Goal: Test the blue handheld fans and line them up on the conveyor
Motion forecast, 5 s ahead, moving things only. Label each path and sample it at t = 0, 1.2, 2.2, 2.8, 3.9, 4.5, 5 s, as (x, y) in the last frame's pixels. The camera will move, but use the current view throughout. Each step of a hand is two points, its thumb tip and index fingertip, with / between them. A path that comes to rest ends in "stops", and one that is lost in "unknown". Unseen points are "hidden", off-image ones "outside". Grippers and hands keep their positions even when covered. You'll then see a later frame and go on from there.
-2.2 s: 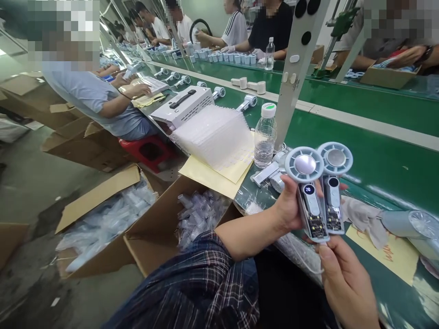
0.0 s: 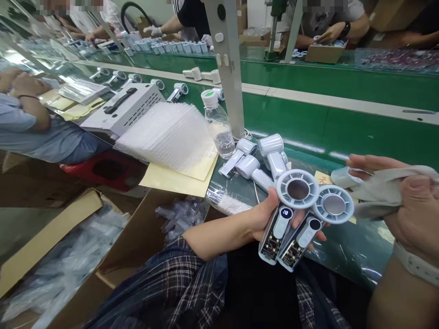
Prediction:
blue handheld fan: (288, 210) (323, 244) (322, 205) hidden hidden hidden (304, 209)
blue handheld fan: (319, 219) hidden (343, 200) (338, 202) (343, 203) (342, 207) (356, 209)
grey wiping cloth: (384, 190) hidden (317, 190) stops
left hand: (266, 189)/(295, 227) (296, 242)/(301, 212) (305, 223)/(295, 194) (302, 214)/(293, 192) (302, 208)/(293, 190) (306, 205)/(290, 187) (310, 215)/(304, 195)

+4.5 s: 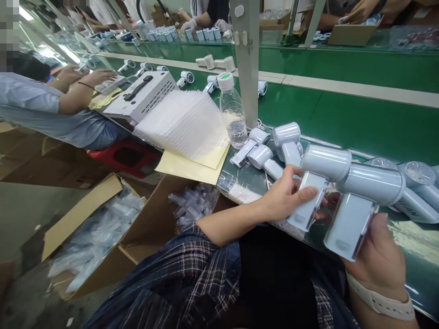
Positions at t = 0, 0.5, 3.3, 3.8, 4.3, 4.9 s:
blue handheld fan: (364, 201) (382, 204) (435, 225) hidden hidden hidden
blue handheld fan: (288, 142) (288, 142) (288, 142) (288, 142) (288, 142) (290, 162)
blue handheld fan: hidden hidden hidden (292, 165) (302, 161) (315, 156)
left hand: (325, 195)/(305, 179) (333, 203)/(322, 186) (337, 208)/(342, 157) unknown
right hand: (384, 205)/(341, 194) (385, 213)/(357, 199) (403, 236)/outside unknown

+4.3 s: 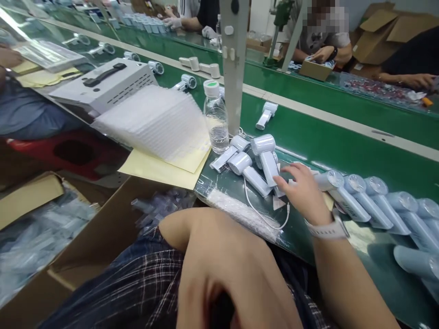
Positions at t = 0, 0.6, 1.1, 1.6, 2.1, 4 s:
blue handheld fan: (266, 157) (267, 171) (258, 176) (250, 167) (248, 171) (257, 188)
blue handheld fan: (276, 170) (287, 166) (286, 167) (278, 157) (274, 159) (288, 196)
white charging cable: (268, 222) (268, 222) (272, 230) (264, 232) (263, 220) (277, 220)
right hand: (277, 178)/(281, 174) (267, 187)/(272, 180) (283, 206)/(290, 212) (262, 214)/(263, 224) (265, 210)/(264, 229) (315, 183)/(313, 180)

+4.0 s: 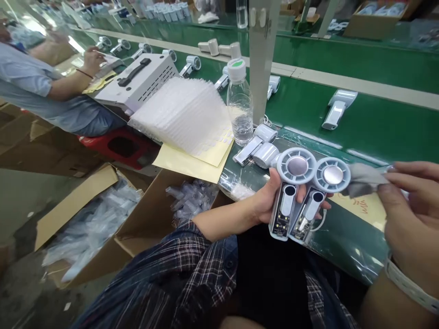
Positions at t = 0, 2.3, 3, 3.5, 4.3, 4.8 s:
blue handheld fan: (291, 186) (320, 216) (306, 173) (301, 173) (307, 170) (302, 170)
blue handheld fan: (321, 192) hidden (373, 194) (360, 197) (368, 198) (355, 194)
grey wiping cloth: (367, 179) hidden (334, 187) stops
left hand: (269, 170)/(296, 201) (296, 227)/(302, 197) (314, 211)/(309, 190) (313, 211)/(305, 188) (317, 199)/(304, 179) (318, 198)/(299, 173)

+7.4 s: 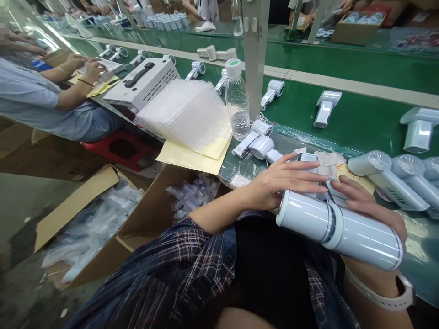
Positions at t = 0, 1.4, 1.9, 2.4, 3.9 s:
blue handheld fan: (305, 215) (334, 134) (383, 223) (429, 234) (429, 234)
blue handheld fan: (364, 238) outside (419, 232) outside hidden
blue handheld fan: (420, 128) (420, 128) (420, 128) outside (295, 135)
blue handheld fan: (327, 107) (327, 107) (327, 107) (327, 107) (321, 130)
white charging cable: hidden (325, 192) (325, 192) (325, 192) (299, 201)
left hand: (305, 198)/(325, 192) (335, 171)/(340, 106) (311, 148)/(306, 134) (272, 139)/(273, 141) (278, 123)/(310, 144)
right hand: (326, 236)/(344, 205) (436, 203)/outside (389, 233)/(429, 210) outside (308, 196)/(304, 197)

